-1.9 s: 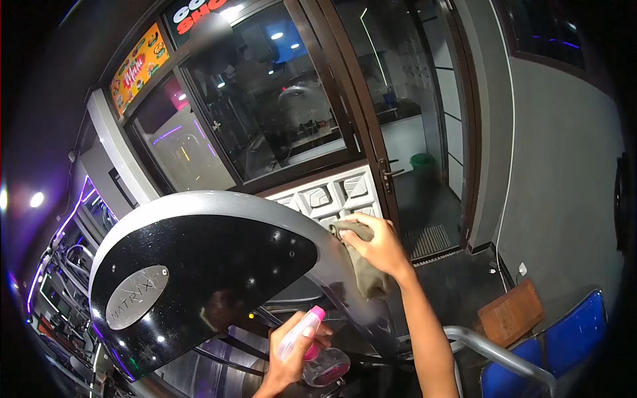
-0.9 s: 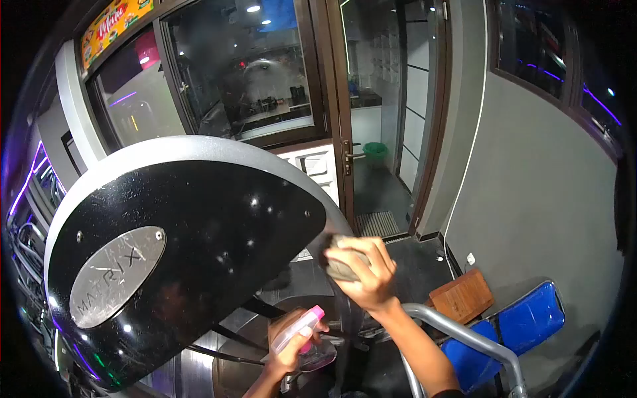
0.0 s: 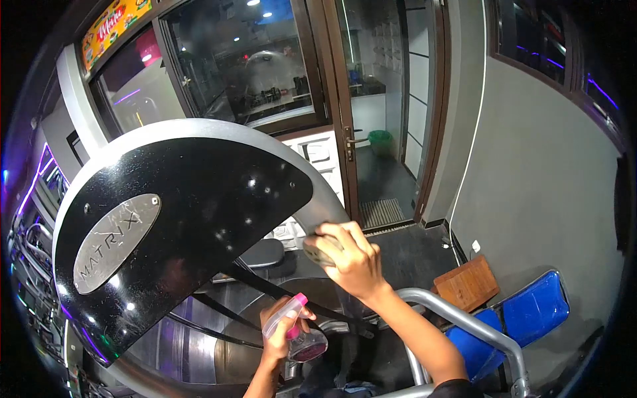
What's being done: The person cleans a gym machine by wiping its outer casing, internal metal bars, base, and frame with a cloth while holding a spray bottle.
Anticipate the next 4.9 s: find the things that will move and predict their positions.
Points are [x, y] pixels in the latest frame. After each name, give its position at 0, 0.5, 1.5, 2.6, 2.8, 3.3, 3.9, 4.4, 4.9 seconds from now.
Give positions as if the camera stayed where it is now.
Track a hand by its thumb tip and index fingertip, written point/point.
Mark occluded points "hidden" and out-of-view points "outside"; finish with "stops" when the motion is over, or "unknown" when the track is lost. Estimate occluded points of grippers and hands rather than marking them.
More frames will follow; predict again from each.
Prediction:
clear spray bottle with pink nozzle: [297, 331] [300, 329] [307, 322] [297, 334] [295, 335] [301, 337] [306, 339] [315, 335] [321, 333]
olive-grey cleaning cloth: [322, 251] [349, 255] [381, 282] [347, 264] [344, 271] [342, 274] [357, 299] [371, 295] [371, 281]
left hand: [292, 309]/[306, 309] [299, 304]/[309, 308] [310, 302]/[315, 307] [301, 315]/[307, 319] [298, 317]/[304, 320] [304, 319]/[311, 322] [312, 319]/[316, 322] [321, 318]/[323, 322] [329, 318]/[329, 324]
right hand: [327, 254]/[314, 240] [341, 255]/[342, 235] [366, 259]/[365, 251] [346, 268]/[337, 258] [338, 279]/[332, 275] [328, 282]/[322, 276] [359, 306]/[352, 304] [364, 292]/[368, 280] [367, 268]/[365, 256]

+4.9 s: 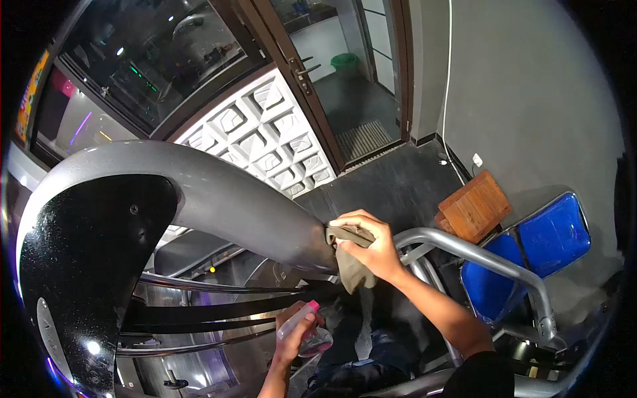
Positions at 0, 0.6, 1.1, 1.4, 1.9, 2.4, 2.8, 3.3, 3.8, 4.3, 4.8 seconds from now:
clear spray bottle with pink nozzle: [307, 332] [312, 331] [307, 335] [304, 338] [312, 340] [312, 333] [317, 331] [320, 329] [318, 327] [315, 323] [317, 321]
olive-grey cleaning cloth: [351, 258] [358, 262] [365, 285] [327, 285] [349, 284] [349, 281] [373, 257] [374, 262] [370, 272] [361, 273] [360, 281]
left hand: [311, 313]/[316, 316] [313, 311]/[319, 313] [306, 317]/[314, 319] [305, 321]/[313, 323] [310, 323]/[319, 322] [311, 317]/[319, 319] [321, 314]/[326, 316] [324, 314]/[329, 315] [324, 311]/[329, 314] [317, 306]/[325, 311] [320, 304]/[326, 309]
right hand: [342, 240]/[336, 224] [353, 244]/[349, 234] [358, 284]/[358, 271] [328, 294]/[326, 292] [355, 286]/[349, 283] [355, 285]/[347, 285] [365, 251]/[366, 241] [356, 245]/[359, 237] [357, 250]/[360, 242] [358, 257]/[362, 248] [364, 264]/[371, 260]

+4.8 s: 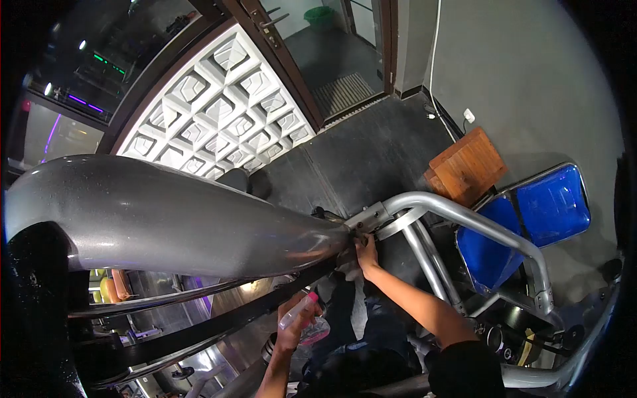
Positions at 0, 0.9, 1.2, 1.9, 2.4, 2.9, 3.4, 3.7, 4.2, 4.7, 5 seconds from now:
clear spray bottle with pink nozzle: [307, 321] [303, 325] [301, 329] [240, 382] outside outside outside outside [207, 397] [217, 381] [220, 375]
olive-grey cleaning cloth: [350, 256] [349, 262] [362, 275] [259, 370] [238, 361] [234, 367] [221, 373] [155, 382] [212, 360] [213, 339] [222, 328]
left hand: [308, 304]/[316, 305] [304, 312]/[313, 309] [302, 316]/[311, 310] [230, 373]/[237, 367] [172, 394]/[171, 394] [160, 386]/[159, 385] outside/[171, 380] outside/[186, 370] [182, 388]/[201, 372] [194, 374]/[211, 361] [199, 362]/[212, 353]
right hand: [354, 237]/[361, 231] [354, 239]/[342, 244] [356, 242]/[347, 245] [224, 369]/[199, 328] [198, 344]/[199, 329] [194, 350]/[196, 333] [181, 351]/[173, 324] [136, 368]/[123, 357] [200, 346]/[176, 338] [217, 342]/[192, 336] [223, 329]/[201, 319]

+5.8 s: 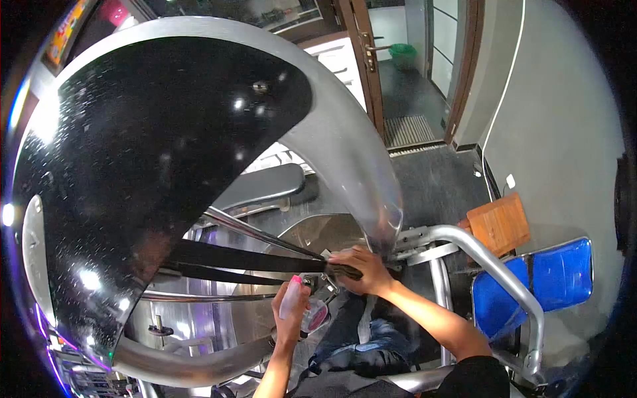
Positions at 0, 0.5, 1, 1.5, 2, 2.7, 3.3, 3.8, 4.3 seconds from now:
clear spray bottle with pink nozzle: [302, 306] [317, 296] [333, 280] [344, 276] [352, 277] [358, 285] stops
olive-grey cleaning cloth: [343, 272] [372, 273] [360, 276] [390, 285] [392, 282] [391, 278] [393, 277] [398, 267] [398, 272]
left hand: [306, 287]/[306, 288] [329, 279]/[323, 277] [348, 272]/[343, 260] [355, 273]/[357, 261] [366, 274]/[363, 262] [361, 271]/[357, 264] [363, 274]/[361, 268] stops
right hand: [339, 273]/[331, 258] [369, 275]/[368, 261] [359, 277]/[357, 261] [381, 271]/[379, 263] [388, 266]/[382, 260] [387, 264]/[391, 263] [391, 266]/[394, 261] [400, 260]/[405, 257] [398, 265]/[402, 261]

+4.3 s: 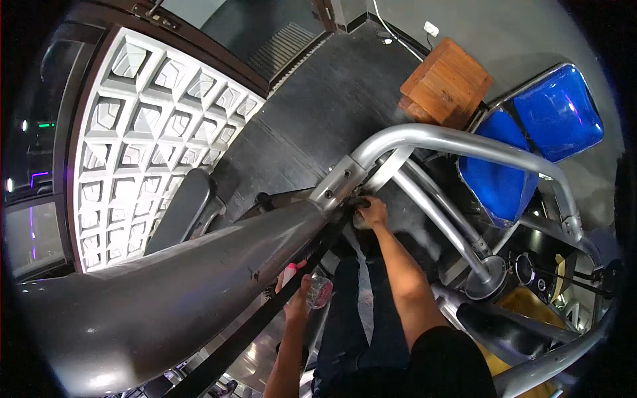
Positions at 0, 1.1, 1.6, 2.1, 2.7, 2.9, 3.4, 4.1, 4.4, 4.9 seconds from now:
clear spray bottle with pink nozzle: [310, 288] [302, 291] [304, 294] [305, 299] [245, 361] [237, 379] outside outside outside outside
olive-grey cleaning cloth: [359, 213] [328, 254] [331, 246] [333, 256] [286, 306] [304, 278] [241, 373] outside outside outside
left hand: [307, 271]/[302, 263] [308, 270]/[304, 257] [311, 271]/[305, 258] [316, 280]/[313, 270] [229, 348]/[235, 338] [218, 366]/[228, 356] outside outside outside outside
right hand: [354, 206]/[357, 196] [338, 235]/[331, 233] [342, 226]/[334, 220] [345, 239]/[331, 234] [305, 282]/[283, 276] [317, 259]/[297, 254] [234, 353]/[207, 345] outside/[157, 388] [192, 390]/outside outside

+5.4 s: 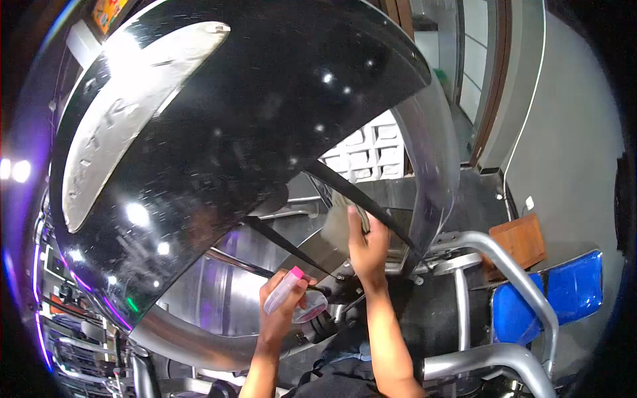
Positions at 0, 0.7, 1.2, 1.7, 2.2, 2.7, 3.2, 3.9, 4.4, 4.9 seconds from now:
clear spray bottle with pink nozzle: [297, 298] [301, 289] [298, 289] [300, 302] [302, 302] [307, 291] [301, 287] [302, 287] [308, 287] [315, 290]
olive-grey cleaning cloth: [341, 224] [342, 186] [341, 235] [339, 221] [342, 214] [351, 241] [338, 232] [336, 232] [353, 241] [357, 252]
left hand: [304, 277]/[307, 281] [303, 270]/[301, 274] [297, 270]/[295, 272] [297, 284]/[299, 289] [301, 280]/[303, 288] [308, 268]/[311, 274] [304, 267]/[306, 272] [304, 263]/[307, 270] [313, 265]/[314, 272] [319, 269]/[319, 274]
right hand: [350, 207]/[351, 193] [324, 204]/[323, 184] [343, 220]/[344, 202] [320, 176]/[315, 173] [342, 195]/[339, 189] [347, 234]/[355, 226] [332, 242]/[326, 230] [329, 245]/[322, 235] [348, 235]/[357, 226] [356, 234]/[359, 230]

